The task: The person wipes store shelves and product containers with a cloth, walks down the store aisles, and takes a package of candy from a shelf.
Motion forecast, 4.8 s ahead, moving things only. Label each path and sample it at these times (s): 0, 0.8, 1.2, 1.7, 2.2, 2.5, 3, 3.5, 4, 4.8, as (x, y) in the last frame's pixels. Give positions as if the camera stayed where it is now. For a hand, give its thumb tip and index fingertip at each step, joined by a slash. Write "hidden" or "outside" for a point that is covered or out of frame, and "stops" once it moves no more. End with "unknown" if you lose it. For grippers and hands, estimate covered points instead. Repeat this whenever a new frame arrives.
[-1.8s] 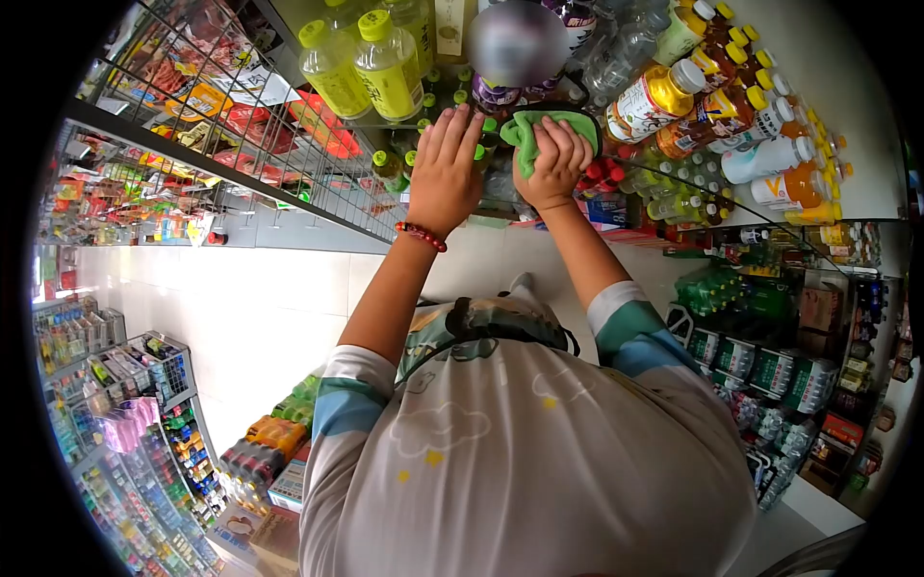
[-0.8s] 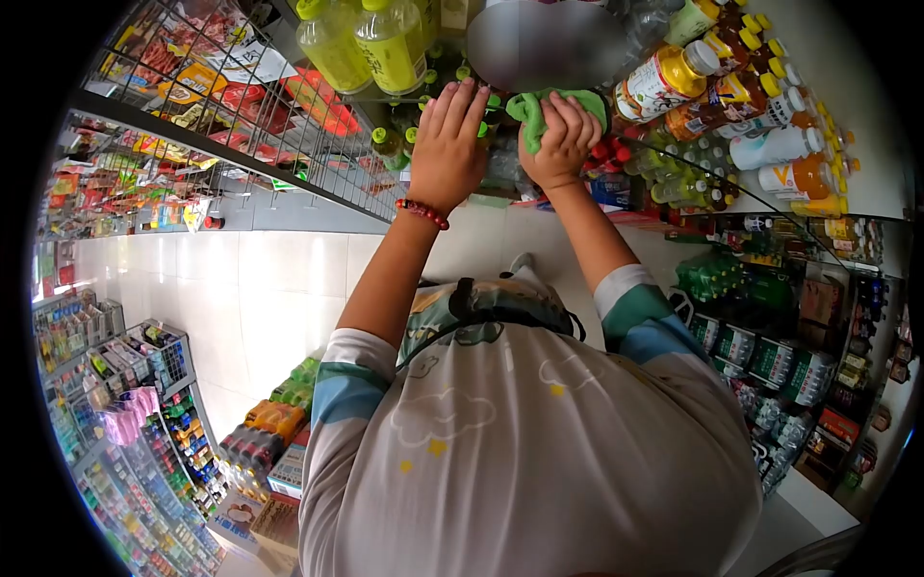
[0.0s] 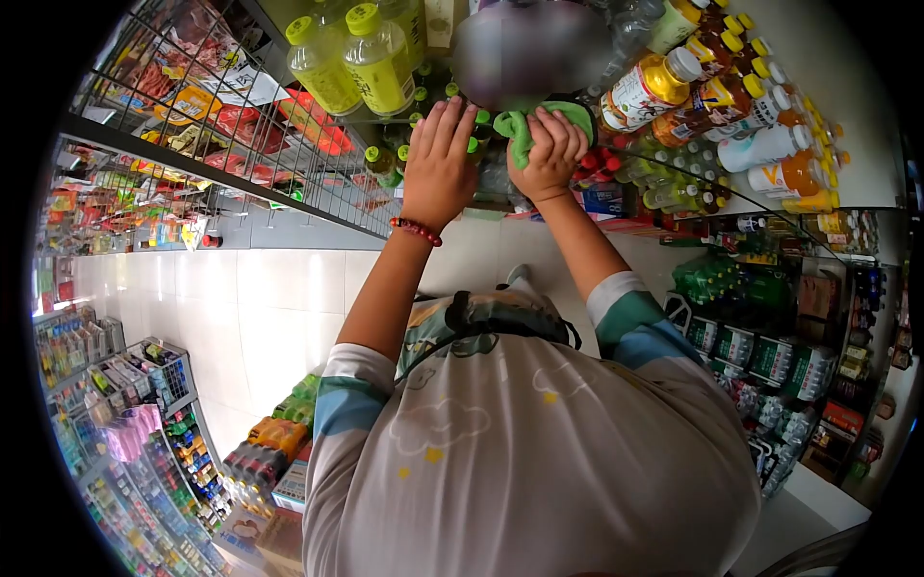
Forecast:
green cleaning cloth: (537, 127) (538, 127) (540, 127) (546, 125) (577, 140) (649, 169) (701, 171) (604, 250) (401, 340) (255, 439)
left hand: (459, 158)/(475, 107) (462, 157)/(474, 106) (461, 158)/(476, 105) (462, 159)/(479, 107) (479, 161)/(496, 110) (501, 154)/(510, 112) (520, 154)/(515, 111) (572, 273)/(552, 239) (374, 349)/(375, 342) (264, 457)/(261, 454)
right hand: (520, 134)/(531, 118) (522, 133)/(533, 118) (524, 135)/(535, 119) (526, 136)/(537, 119) (570, 162)/(567, 140) (644, 185)/(647, 167) (694, 186)/(715, 160) (620, 240)/(599, 226) (410, 307)/(406, 307) (231, 423)/(241, 423)

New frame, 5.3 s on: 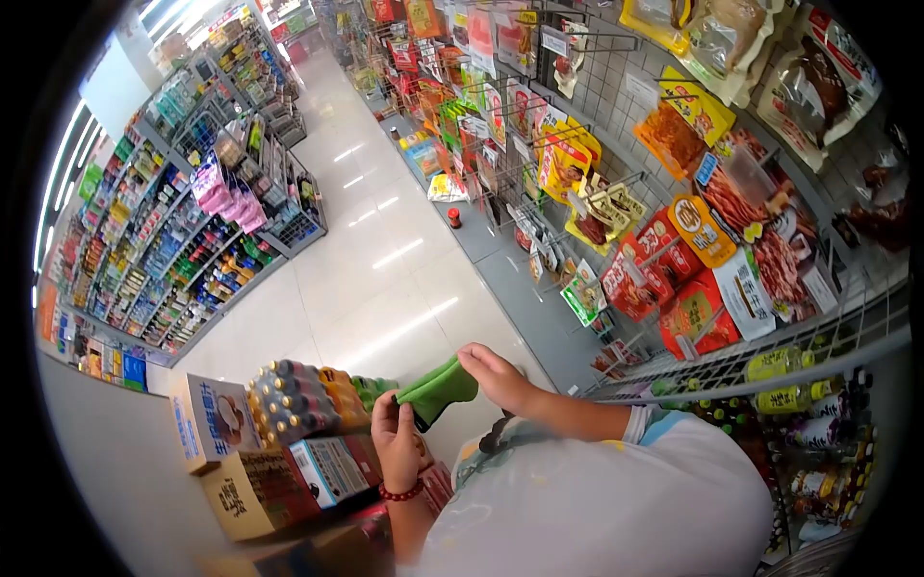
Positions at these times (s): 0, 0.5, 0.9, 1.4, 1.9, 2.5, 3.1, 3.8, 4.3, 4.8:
green cleaning cloth: (436, 391) (440, 301) (405, 293) (307, 258) (285, 236) (336, 135) (408, 103) (405, 78) (415, 92) (429, 96)
left hand: (408, 404)/(404, 394) (414, 301)/(411, 289) (393, 279)/(396, 269) (298, 243)/(302, 244) (277, 217)/(279, 222) (324, 144)/(326, 143) (399, 68)/(401, 63) (411, 60)/(412, 64) stops
right hand: (464, 357)/(453, 365) (461, 260)/(452, 273) (399, 265)/(409, 280) (303, 240)/(315, 239) (283, 240)/(300, 244) (339, 120)/(342, 127) (419, 96)/(418, 96) (414, 67)/(418, 73) (427, 82)/(431, 85) (446, 88)/(447, 93)

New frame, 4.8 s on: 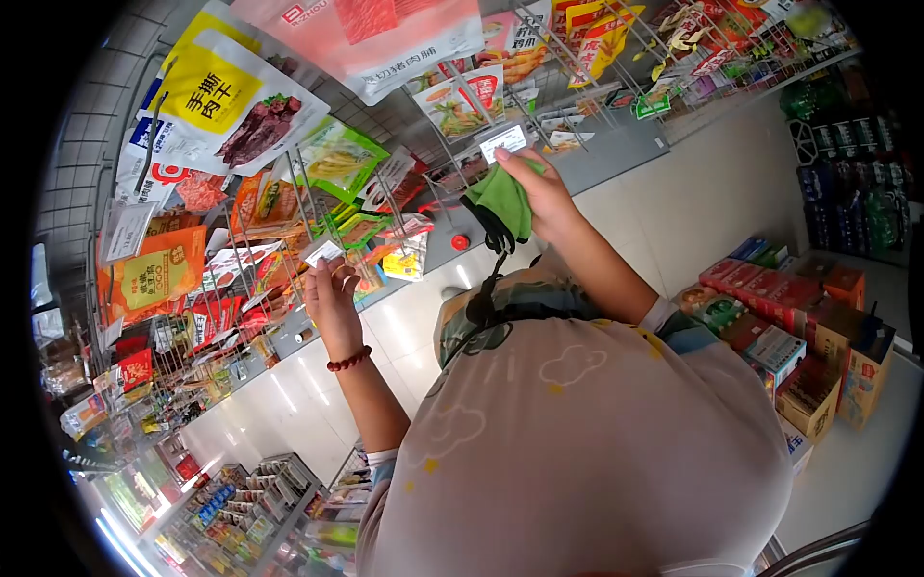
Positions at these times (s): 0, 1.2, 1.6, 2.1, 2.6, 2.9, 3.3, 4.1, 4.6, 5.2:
green cleaning cloth: (501, 203) (370, 343) (329, 387) hidden hidden hidden (327, 530) (271, 515) (218, 464) (192, 443)
left hand: (319, 265)/(328, 263) (361, 350)/(358, 338) (317, 402)/(311, 394) (366, 496)/(360, 492) (358, 504)/(362, 500) (333, 514)/(342, 508) (326, 530)/(332, 526) (283, 521)/(280, 518) (200, 475)/(200, 473) (123, 443)/(121, 436)
right hand: (503, 153)/(500, 159) (361, 336)/(358, 322) (340, 379)/(339, 372) (381, 476)/(379, 462) (384, 496)/(374, 485) (361, 527)/(345, 515) (322, 537)/(314, 527) (258, 515)/(258, 510) (210, 454)/(210, 456) (188, 437)/(186, 433)

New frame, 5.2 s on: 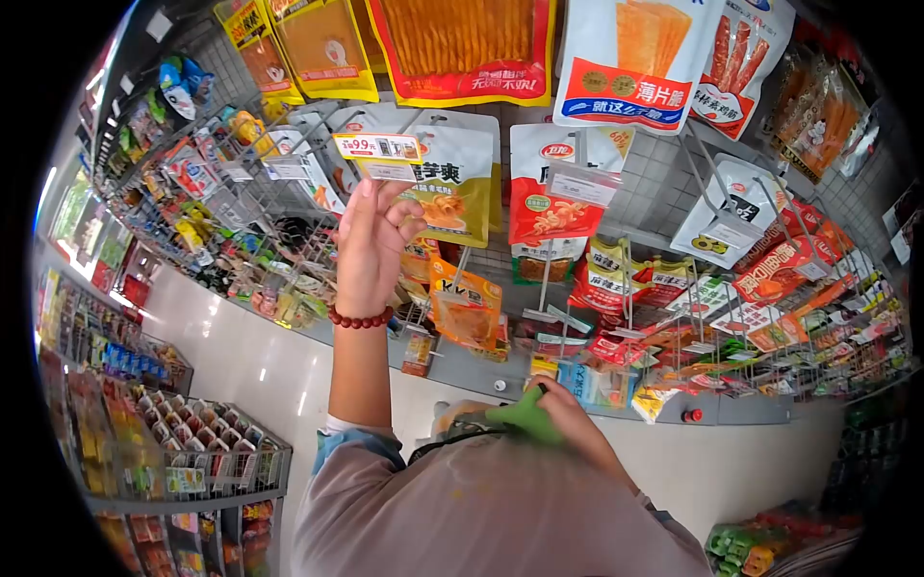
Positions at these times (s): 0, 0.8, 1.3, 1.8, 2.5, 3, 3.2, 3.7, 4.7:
green cleaning cloth: (525, 415) (521, 431) (515, 431) (518, 431) (525, 426) (518, 422) (517, 419) (519, 416) (530, 418)
left hand: (363, 187)/(391, 176) (374, 188)/(387, 192) (373, 189)/(384, 198) (375, 188)/(389, 196) (377, 188)/(393, 194) (400, 225)/(420, 224) (424, 282)/(426, 275) (452, 328)/(436, 313) (473, 309)/(458, 299)
right hand: (540, 401)/(527, 390) (534, 415)/(522, 406) (532, 417)/(521, 411) (537, 417)/(525, 409) (538, 410)/(529, 399) (533, 406)/(523, 397) (530, 404)/(520, 397) (530, 403)/(520, 399) (542, 403)/(533, 399)

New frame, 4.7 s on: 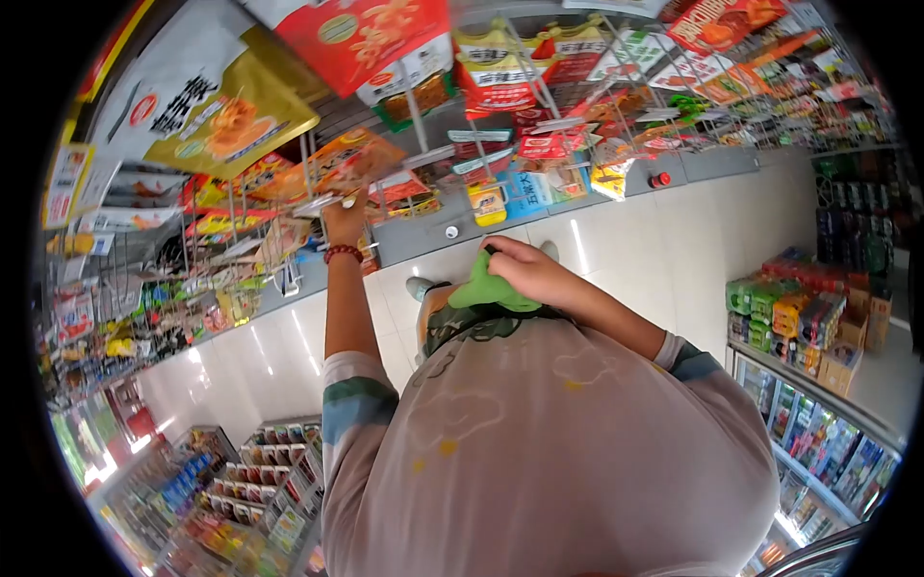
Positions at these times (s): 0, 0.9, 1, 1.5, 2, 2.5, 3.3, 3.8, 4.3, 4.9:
green cleaning cloth: (488, 287) (492, 279) (492, 277) (440, 260) (287, 378) (324, 484) (271, 506) (222, 495) (198, 502) outside
left hand: (364, 189)/(344, 189) (352, 201)/(332, 208) (353, 215)/(329, 215) (400, 247)/(415, 237) (270, 388)/(274, 382) (324, 501)/(327, 496) (270, 522)/(267, 520) (230, 509)/(232, 508) (205, 515)/(205, 515) outside
right hand: (492, 263)/(479, 262) (493, 253)/(479, 243) (495, 249)/(482, 239) (459, 245)/(447, 231) (287, 361)/(285, 352) (306, 477)/(307, 473) (273, 494)/(274, 485) (212, 490)/(217, 488) (193, 501)/(197, 499) (187, 571)/outside

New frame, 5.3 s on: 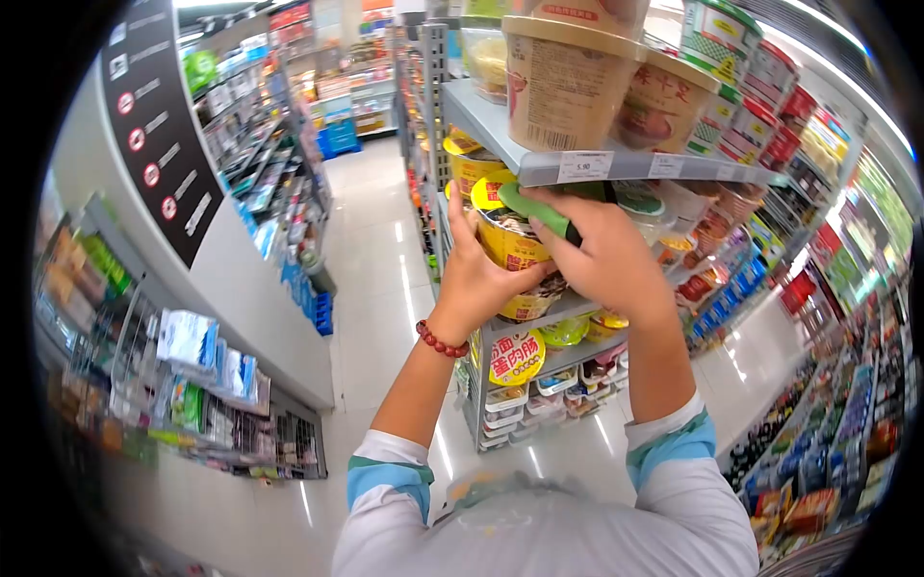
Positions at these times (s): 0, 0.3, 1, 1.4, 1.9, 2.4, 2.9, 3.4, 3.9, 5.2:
green cleaning cloth: (546, 208) (533, 188) (504, 201) (503, 198) (500, 210) (500, 214) (533, 221) (546, 230) (557, 239) (568, 245)
yellow instant noodle cup: (515, 231) (513, 234) (509, 248) (505, 253) (489, 242) (491, 239) (494, 229) (518, 219) (519, 218) (524, 216)
left hand: (549, 266)/(461, 185) (555, 267)/(503, 210) (551, 271)/(530, 227) (550, 276)/(502, 219) (545, 283)/(518, 226) (541, 276)/(516, 217) (540, 267)/(508, 210) (543, 266)/(481, 205) (541, 275)/(463, 204) (548, 284)/(460, 204)
right hand: (543, 230)/(534, 194) (513, 194)/(531, 190) (490, 221)/(502, 176) (493, 221)/(514, 185) (491, 219)/(514, 187) (489, 220)/(520, 206) (510, 217)/(536, 213) (528, 216)/(540, 211) (538, 218)/(545, 224) (568, 232)/(557, 241)

